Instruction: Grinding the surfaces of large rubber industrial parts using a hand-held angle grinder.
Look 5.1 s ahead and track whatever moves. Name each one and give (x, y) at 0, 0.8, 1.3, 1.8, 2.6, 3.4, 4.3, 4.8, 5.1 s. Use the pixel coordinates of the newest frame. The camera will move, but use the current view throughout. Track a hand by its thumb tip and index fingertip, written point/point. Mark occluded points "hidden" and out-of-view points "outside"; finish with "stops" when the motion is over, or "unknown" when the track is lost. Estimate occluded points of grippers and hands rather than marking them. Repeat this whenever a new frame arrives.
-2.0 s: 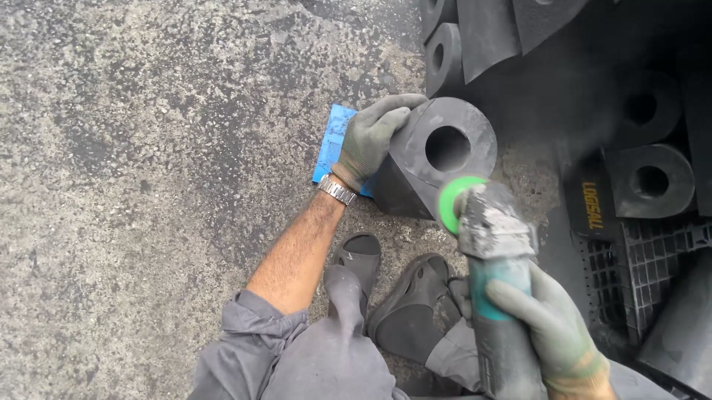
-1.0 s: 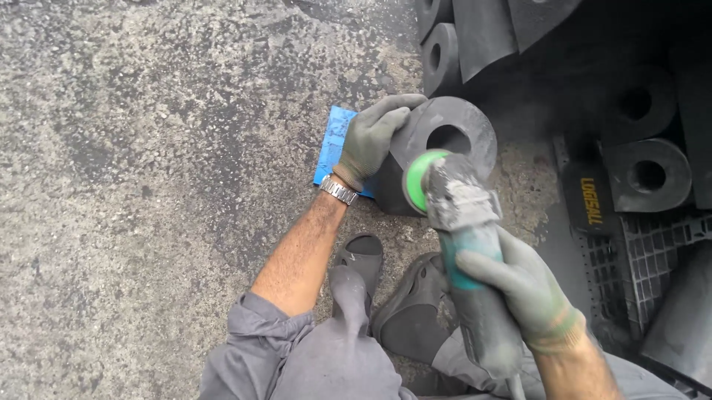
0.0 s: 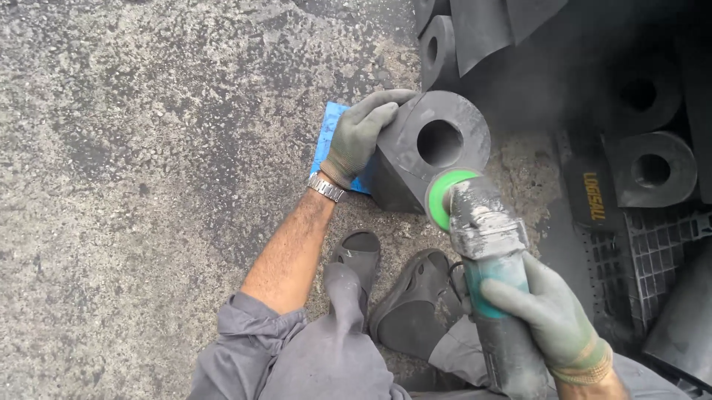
teal angle grinder with green disc: (493, 264) (498, 260) (491, 262) (476, 248) (468, 243) (568, 318) (581, 321) (536, 291) (529, 277)
black D-shaped rubber block with hole: (428, 152) (429, 152) (429, 152) (430, 151) (426, 149) (431, 167) (453, 170) stops
left hand: (389, 109)/(411, 98) (386, 109)/(407, 97) (386, 109)/(407, 97) (386, 109)/(407, 99) (386, 109)/(408, 98) (407, 115)/(419, 102) (464, 147)/(433, 121) (515, 331)/(516, 322) (526, 320)/(511, 309)
right hand: (496, 281)/(478, 261) (487, 280)/(477, 260) (482, 275)/(467, 252) (474, 267)/(466, 244) (465, 261)/(454, 241) (567, 334)/(543, 307) (589, 333)/(556, 310) (548, 298)/(517, 283) (535, 280)/(507, 271)

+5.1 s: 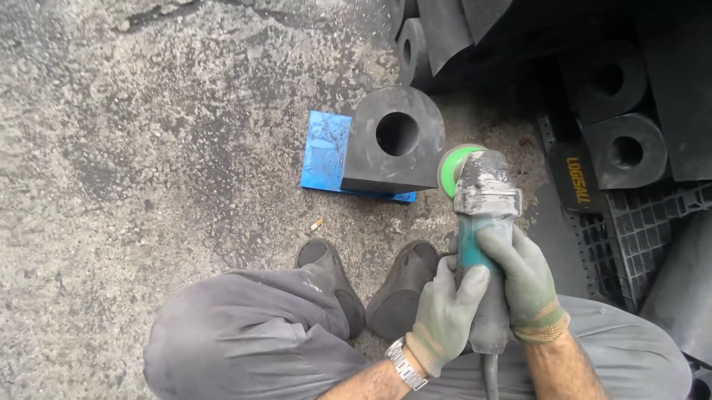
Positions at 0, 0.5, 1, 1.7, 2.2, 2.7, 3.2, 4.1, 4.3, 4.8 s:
teal angle grinder with green disc: (485, 233) (483, 234) (469, 236) (454, 230) (431, 223) (453, 220) (450, 226) (478, 238) (473, 238) (470, 232)
left hand: (481, 271)/(474, 268) (478, 271)/(472, 267) (465, 268)/(468, 269) (451, 265)/(461, 263) (427, 258)/(438, 237) (442, 253)/(448, 242) (447, 256)/(453, 253) (400, 93)/(378, 98) (399, 92)/(380, 93) (399, 95)/(380, 101)
right hand: (488, 235)/(467, 232) (483, 233)/(464, 230) (471, 233)/(456, 230) (449, 229)/(439, 224) (430, 223)/(424, 217) (449, 220)/(437, 218) (452, 220)/(439, 217) (483, 228)/(457, 228) (478, 232)/(454, 230) (473, 222)/(452, 222)

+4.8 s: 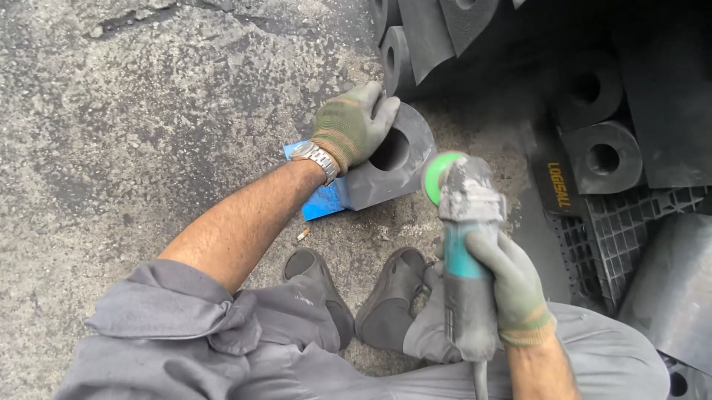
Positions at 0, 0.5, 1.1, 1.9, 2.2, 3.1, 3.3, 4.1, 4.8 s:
teal angle grinder with green disc: (471, 241) (465, 209) (463, 216) (462, 212) (443, 233) (473, 230) (460, 234) (455, 230) (464, 224)
left hand: (395, 102)/(376, 107) (393, 99)/(377, 106) (390, 98)/(378, 108) (388, 95)/(376, 103) (382, 91)/(375, 97) stops
right hand: (474, 233)/(451, 231) (474, 204)/(450, 204) (470, 207)/(445, 208) (468, 208)/(445, 211) (451, 230)/(434, 227) (470, 224)/(453, 220) (460, 228)/(444, 225) (459, 224)/(442, 221) (464, 218)/(445, 218)

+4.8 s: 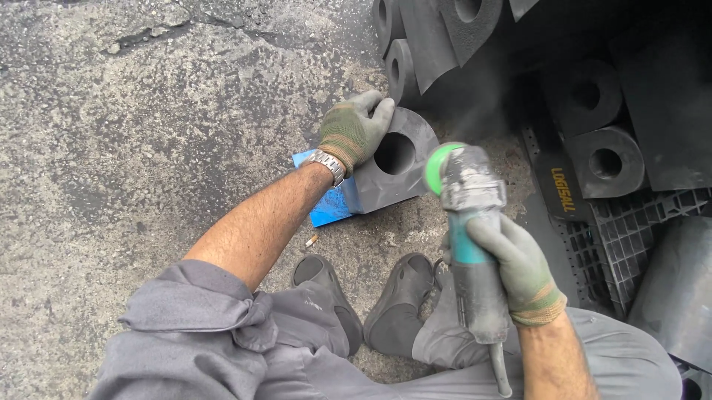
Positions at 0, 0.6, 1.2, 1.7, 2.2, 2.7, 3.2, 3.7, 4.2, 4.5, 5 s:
teal angle grinder with green disc: (474, 228) (470, 245) (497, 243) (526, 251) (483, 262) (482, 263) (476, 257) (464, 260) (459, 261) (448, 243) (464, 248)
left hand: (390, 102)/(385, 109) (388, 101)/(385, 105) (390, 102)/(385, 108) (395, 157)/(364, 103) (388, 149)/(401, 108) (392, 145)/(402, 105) (391, 146)/(404, 106) (402, 124)/(404, 108) (399, 116)/(409, 111) stops
right hand: (474, 222)/(455, 222) (473, 237)/(453, 235) (497, 239)/(477, 233) (534, 258)/(503, 240) (488, 280)/(467, 255) (479, 279)/(458, 255) (474, 276)/(456, 252) (462, 280)/(444, 254) (455, 278)/(439, 255) (446, 270)/(430, 248) (459, 270)/(444, 244)

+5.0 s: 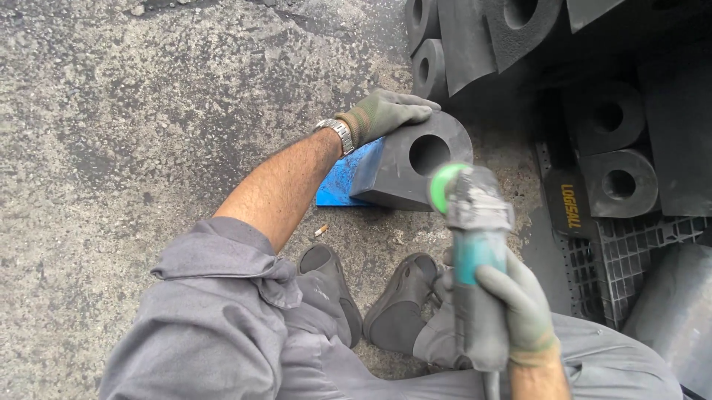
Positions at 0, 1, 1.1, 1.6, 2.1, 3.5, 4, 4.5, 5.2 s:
teal angle grinder with green disc: (479, 250) (553, 264) (555, 242) (524, 222) (495, 233) (481, 240) (489, 231) (471, 241) (506, 221)
left hand: (427, 116)/(436, 110) (403, 142)/(401, 103) (404, 140)/(409, 102) (413, 133)/(402, 100) (411, 133)/(407, 101) (414, 129)/(407, 98) (415, 116)/(406, 98) (408, 108)/(410, 103) (406, 108)/(409, 102)
right hand: (474, 270)/(458, 245) (546, 259)/(525, 247) (541, 243)/(525, 235) (507, 214)/(496, 220) (477, 230)/(476, 230) (462, 241)/(466, 236) (463, 238)/(464, 229) (452, 238)/(458, 230) (480, 220)/(478, 218)

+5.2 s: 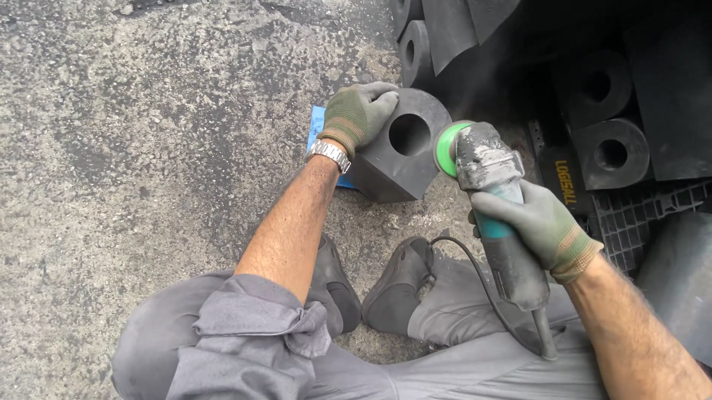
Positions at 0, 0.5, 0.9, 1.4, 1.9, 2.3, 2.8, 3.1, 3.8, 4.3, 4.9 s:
teal angle grinder with green disc: (498, 206) (493, 201) (501, 194) (498, 212) (537, 190) (525, 219) (486, 223) (497, 204) (480, 229) (491, 234) (537, 209)
left hand: (392, 95)/(395, 90) (384, 94)/(391, 93) (378, 92)/(386, 93) (382, 89)/(383, 91) (382, 89)/(377, 99) (391, 124)/(392, 84) (395, 95)/(396, 96) (396, 98)/(397, 98) (390, 99)/(394, 97) (388, 98)/(392, 97) (391, 97)/(387, 97)
right hand: (472, 206)/(471, 204) (468, 199)/(465, 195) (475, 191)/(471, 192) (476, 214)/(474, 212) (519, 180)/(508, 184) (510, 217)/(502, 212) (468, 231)/(469, 218) (474, 213)/(471, 209) (461, 241)/(457, 226) (472, 245)/(468, 234) (522, 207)/(511, 205)

